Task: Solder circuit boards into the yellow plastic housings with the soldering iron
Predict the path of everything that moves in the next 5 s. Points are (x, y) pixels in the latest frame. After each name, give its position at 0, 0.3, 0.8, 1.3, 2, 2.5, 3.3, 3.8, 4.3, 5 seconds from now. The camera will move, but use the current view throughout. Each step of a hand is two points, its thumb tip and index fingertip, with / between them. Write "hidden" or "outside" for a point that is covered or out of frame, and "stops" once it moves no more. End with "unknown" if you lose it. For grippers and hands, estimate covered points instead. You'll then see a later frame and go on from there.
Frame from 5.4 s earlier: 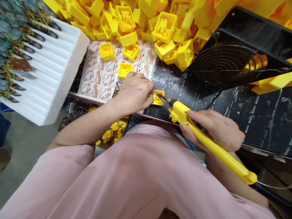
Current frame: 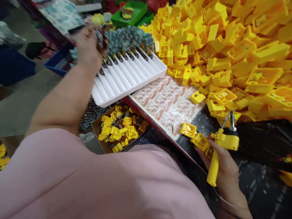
yellow soldering iron: (224, 142) (230, 137) (210, 129) (228, 137) (224, 133) (230, 143) (230, 143) (256, 175) (217, 158) hidden
small wired circuit board: (102, 41) (171, 86) (179, 104) (178, 107) (182, 125) stops
small wired circuit board: (99, 38) (168, 81) (164, 96) (160, 108) hidden hidden hidden hidden hidden hidden
left hand: (101, 27)/(108, 28) (178, 78)/(176, 79) (165, 110)/(166, 114) (182, 105)/(183, 102) (180, 112)/(186, 116) (180, 126)/(176, 120) (179, 121)/(178, 122) (185, 126)/(181, 127) (184, 122)/(182, 123) (186, 123)/(182, 123)
right hand: (198, 146)/(209, 138) (194, 144)/(210, 133) (188, 138)/(194, 130) (192, 145)/(209, 135) (193, 140)/(205, 132) (202, 147)/(210, 144) (202, 147)/(209, 146) outside/(272, 170) (211, 166)/(225, 171) unknown

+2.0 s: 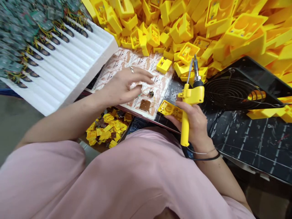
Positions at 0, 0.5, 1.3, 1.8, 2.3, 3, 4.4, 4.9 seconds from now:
yellow soldering iron: (192, 96) (199, 105) (196, 106) (222, 126) (190, 123) hidden (184, 128) (200, 120)
left hand: (144, 91)/(153, 93) (155, 105)/(151, 100) (150, 100)/(150, 101) (157, 103)/(155, 105) (157, 99)/(157, 101) (159, 99)/(157, 101) (156, 107)/(153, 107) (156, 106)/(154, 106)
right hand: (168, 114)/(174, 102) (178, 118)/(181, 113) (175, 118)/(178, 116) (255, 142)/(235, 116) (187, 132)/(196, 134) unknown

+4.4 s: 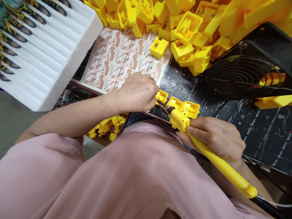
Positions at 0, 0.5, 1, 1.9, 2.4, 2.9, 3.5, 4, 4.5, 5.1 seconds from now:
yellow soldering iron: (180, 120) (198, 112) (223, 100) (183, 90) (207, 112) (205, 117) (204, 123) (187, 124) (194, 124) (198, 120)
yellow plastic housing: (175, 105) (175, 105) (175, 105) (162, 106) (161, 103) stops
yellow plastic housing: (161, 97) (161, 97) (163, 91) (165, 81) stops
left hand: (151, 98)/(148, 98) (151, 97)/(149, 97) (161, 98)/(169, 76) (134, 87)/(139, 85) (143, 93)/(144, 94) (154, 93)/(151, 96) (156, 94)/(155, 98) (158, 95)/(155, 98) (158, 96)/(155, 98) (155, 98)/(155, 98)

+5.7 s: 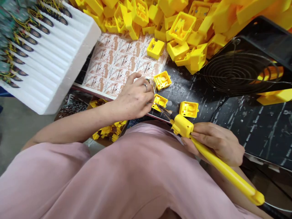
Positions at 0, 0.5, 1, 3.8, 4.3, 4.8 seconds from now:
yellow soldering iron: (183, 127) (196, 127) (219, 111) hidden hidden hidden
left hand: (152, 100)/(148, 103) (154, 101)/(147, 104) (149, 97)/(152, 82) (124, 103)/(125, 99) (114, 107)/(110, 103) (143, 79)/(149, 73)
right hand: (183, 131)/(192, 138) (193, 139)/(197, 141) (194, 132)/(201, 115) unknown

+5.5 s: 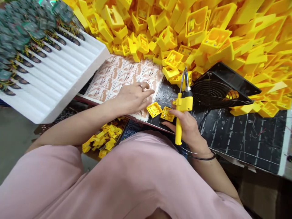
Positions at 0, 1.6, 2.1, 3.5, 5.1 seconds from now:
yellow soldering iron: (184, 104) (171, 103) (174, 101) (175, 101) (200, 126)
small wired circuit board: hidden hidden (141, 93) hidden (130, 89)
right hand: (164, 121)/(167, 109) (160, 115)/(160, 109) (160, 115)/(160, 109) (161, 115)/(160, 106) (198, 132)/(209, 119)

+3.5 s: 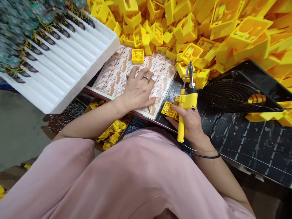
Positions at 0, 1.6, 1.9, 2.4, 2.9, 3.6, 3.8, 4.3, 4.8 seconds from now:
yellow soldering iron: (188, 102) (214, 130) (195, 133) (187, 132) (196, 132) (196, 133) (192, 132) (187, 131) (201, 131)
left hand: (157, 100)/(154, 89) (160, 106)/(159, 109) (160, 107)/(155, 111) (160, 105)/(154, 111) (162, 105)/(155, 109) (160, 108)/(156, 110) (162, 107)/(155, 108) (159, 106)/(155, 110) (160, 106)/(155, 111)
right hand: (169, 115)/(171, 105) (211, 137)/(225, 125) (191, 140)/(201, 138) (187, 139)/(194, 145) (195, 138)/(203, 144) (192, 139)/(204, 136) (189, 140)/(200, 144) (184, 140)/(194, 144) (200, 140)/(206, 145)

